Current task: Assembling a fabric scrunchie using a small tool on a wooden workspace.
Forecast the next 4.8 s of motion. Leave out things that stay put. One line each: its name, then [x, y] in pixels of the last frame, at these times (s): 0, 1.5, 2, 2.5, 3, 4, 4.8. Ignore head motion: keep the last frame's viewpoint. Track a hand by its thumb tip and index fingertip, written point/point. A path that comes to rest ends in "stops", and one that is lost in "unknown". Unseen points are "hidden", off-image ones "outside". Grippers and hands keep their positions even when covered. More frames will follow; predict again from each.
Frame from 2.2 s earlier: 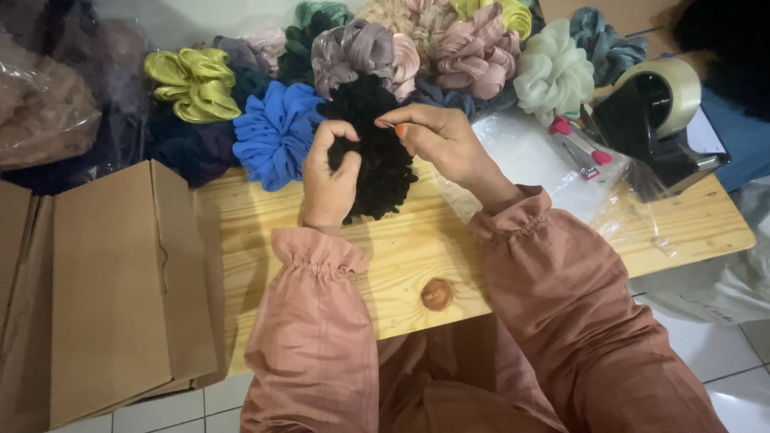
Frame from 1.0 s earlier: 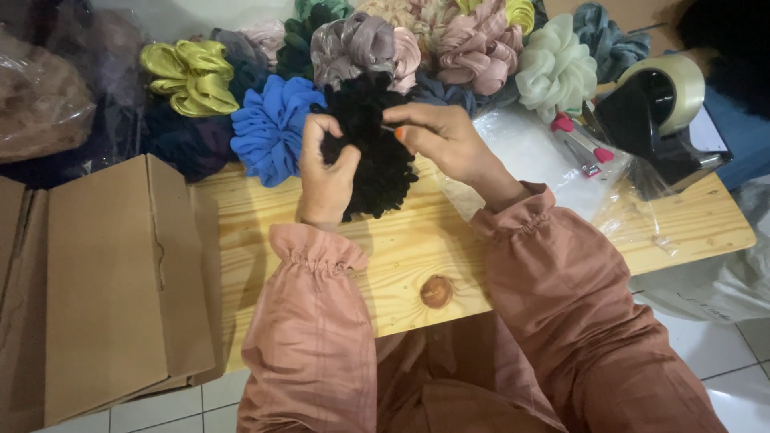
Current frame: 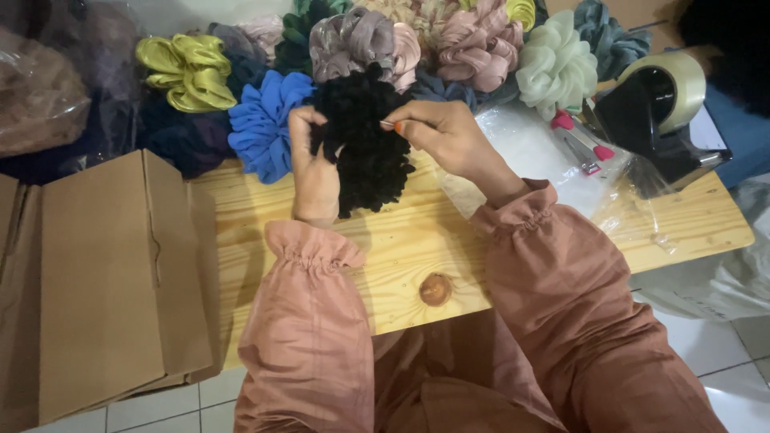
left hand: [337, 133]/[321, 123] [338, 141]/[318, 92] [331, 121]/[338, 129] [340, 124]/[324, 116] [349, 140]/[340, 124] [350, 132]/[354, 106] [344, 126]/[329, 129]

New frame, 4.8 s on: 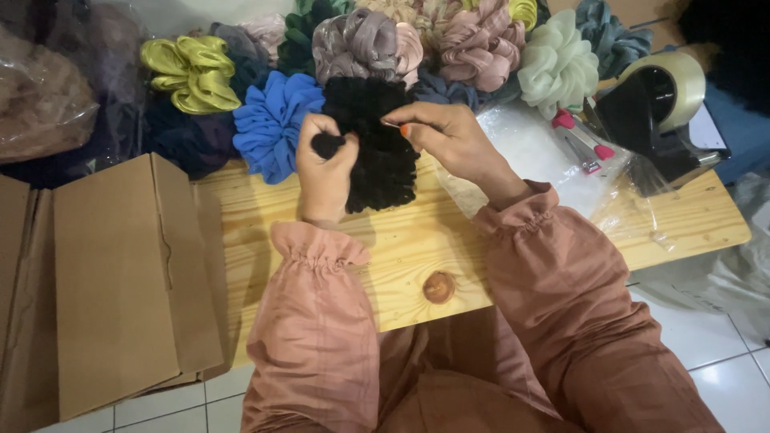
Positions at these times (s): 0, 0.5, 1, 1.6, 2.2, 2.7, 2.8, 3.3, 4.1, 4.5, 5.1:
black fabric scrunchie: [372, 143] [369, 145] [365, 144] [363, 130] [358, 138] [361, 135] [362, 134] [367, 139] [364, 136] [364, 138] [369, 142]
small metal tool: [395, 125] [393, 130] [393, 134] [392, 134] [387, 139] [388, 138] [397, 134] [392, 122] [389, 124] stops
left hand: [348, 128]/[333, 131] [344, 140]/[337, 123] [331, 131]/[317, 122] [348, 138]/[334, 128] [350, 120]/[322, 127] [344, 133]/[323, 112] [340, 137]/[329, 112] [360, 130]/[337, 125] [355, 128]/[336, 123] [351, 130]/[330, 117] [357, 126]/[338, 126]
right hand: [404, 125]/[387, 118] [402, 129]/[380, 112] [400, 130]/[379, 119] [398, 139]/[386, 127] [397, 131]/[388, 150] [394, 135]/[379, 133] [399, 133]/[384, 127] [403, 120]/[393, 146] [403, 121]/[384, 132] [397, 123]/[383, 123] [399, 131]/[379, 124]

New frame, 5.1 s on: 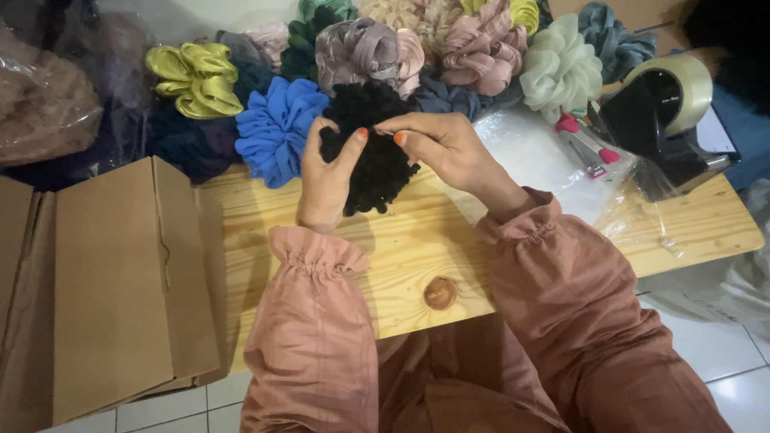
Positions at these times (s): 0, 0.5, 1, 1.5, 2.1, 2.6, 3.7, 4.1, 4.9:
left hand: [358, 131]/[340, 131] [336, 144]/[315, 112] [364, 139]/[354, 126] [349, 136]/[328, 122] [363, 152]/[369, 132] [347, 142]/[350, 127] [375, 152]/[355, 151] [345, 148]/[336, 119] [351, 139]/[336, 137]
right hand: [400, 134]/[380, 128] [400, 129]/[382, 129] [397, 137]/[379, 126] [398, 135]/[382, 130] [399, 130]/[382, 121] [404, 125]/[390, 124] [399, 128]/[384, 121] [406, 123]/[386, 113] [403, 126]/[387, 128]

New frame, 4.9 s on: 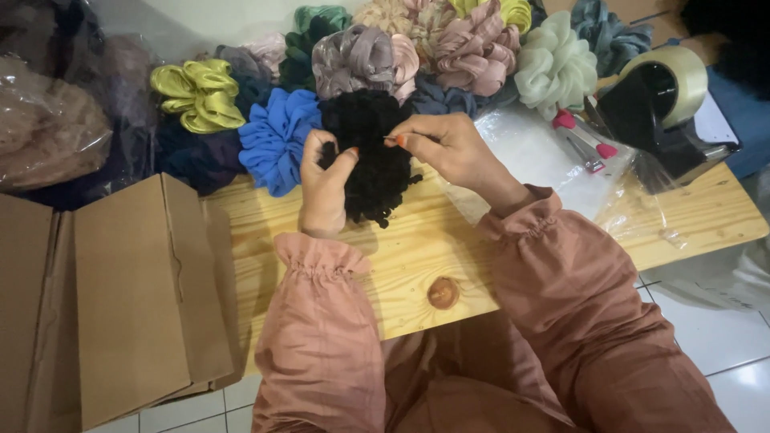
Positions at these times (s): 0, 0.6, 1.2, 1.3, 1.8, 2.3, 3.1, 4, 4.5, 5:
small metal tool: [392, 140] [392, 135] [399, 129] [393, 138] [397, 132] [388, 146] [396, 135] [398, 135] [374, 128] [371, 144]
left hand: [351, 146]/[336, 145] [372, 153]/[348, 148] [362, 153]/[342, 144] [360, 154]/[341, 146] [360, 159]/[342, 142] [360, 149]/[343, 152] [362, 160]/[356, 149] [374, 147]/[355, 153] [374, 151]/[343, 138] [367, 147]/[337, 133]
right hand: [400, 133]/[384, 136] [402, 133]/[383, 124] [409, 129]/[392, 126] [399, 135]/[385, 133] [407, 135]/[389, 134] [397, 145]/[378, 138] [405, 138]/[388, 138] [406, 135]/[387, 132] [382, 127]/[364, 124] [380, 143]/[366, 142]

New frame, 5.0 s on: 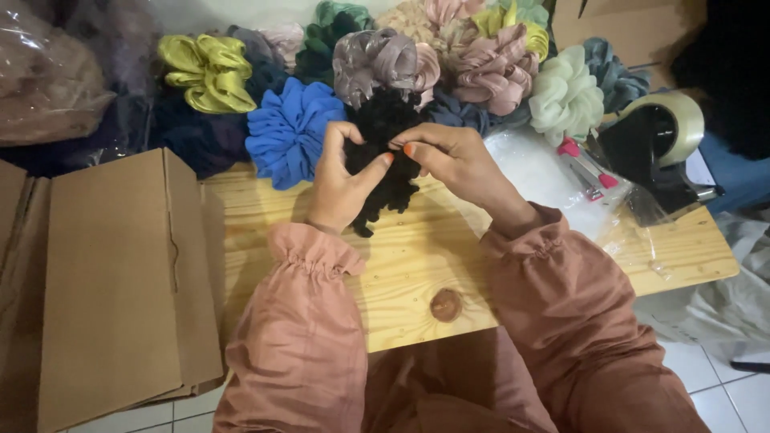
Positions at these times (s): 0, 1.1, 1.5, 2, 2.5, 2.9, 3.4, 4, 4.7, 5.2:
small metal tool: [398, 146] [403, 146] [407, 144] [406, 144] [410, 140] [407, 143] [412, 140] [410, 147] [411, 139] [413, 138]
left hand: [384, 150]/[355, 131] [370, 138]/[347, 135] [371, 154]/[355, 124] [391, 163]/[384, 152] [379, 147]/[358, 150] [372, 152]/[352, 144] [385, 157]/[372, 116] [383, 158]/[369, 147] [386, 161]/[366, 155] [386, 166]/[384, 141]
right hand: [407, 146]/[393, 143] [410, 145]/[396, 142] [415, 141]/[399, 139] [415, 140]/[400, 138] [418, 138]/[401, 135] [415, 141]/[399, 137] [419, 137]/[403, 128] [418, 145]/[403, 138] [421, 136]/[405, 135] [421, 136]/[406, 132]

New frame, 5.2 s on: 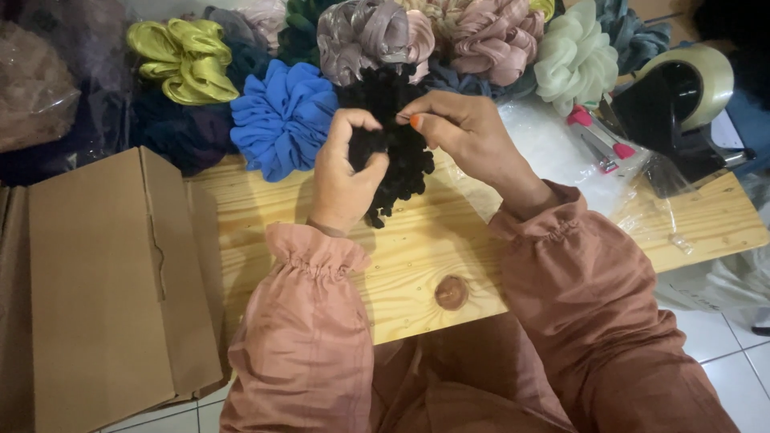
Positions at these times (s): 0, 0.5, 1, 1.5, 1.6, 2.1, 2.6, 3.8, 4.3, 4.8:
small metal tool: [405, 118] [405, 122] [404, 121] [413, 114] [410, 118] [398, 129] [409, 114] [399, 129] [398, 131] [403, 127]
left hand: [380, 150]/[375, 123] [383, 139]/[357, 155] [371, 148]/[357, 145] [353, 137]/[370, 130] [356, 127]/[362, 132] [369, 146]/[353, 134] [356, 138]/[356, 124] [381, 138]/[366, 127] [378, 140]/[361, 134] [381, 145]/[364, 134]
right hand: [414, 114]/[398, 111] [410, 120]/[393, 120] [411, 118]/[395, 116] [422, 115]/[406, 113] [417, 116]/[401, 116] [407, 129]/[393, 133] [417, 112]/[401, 112] [410, 130]/[391, 125] [406, 134]/[391, 125] [411, 126]/[397, 126]

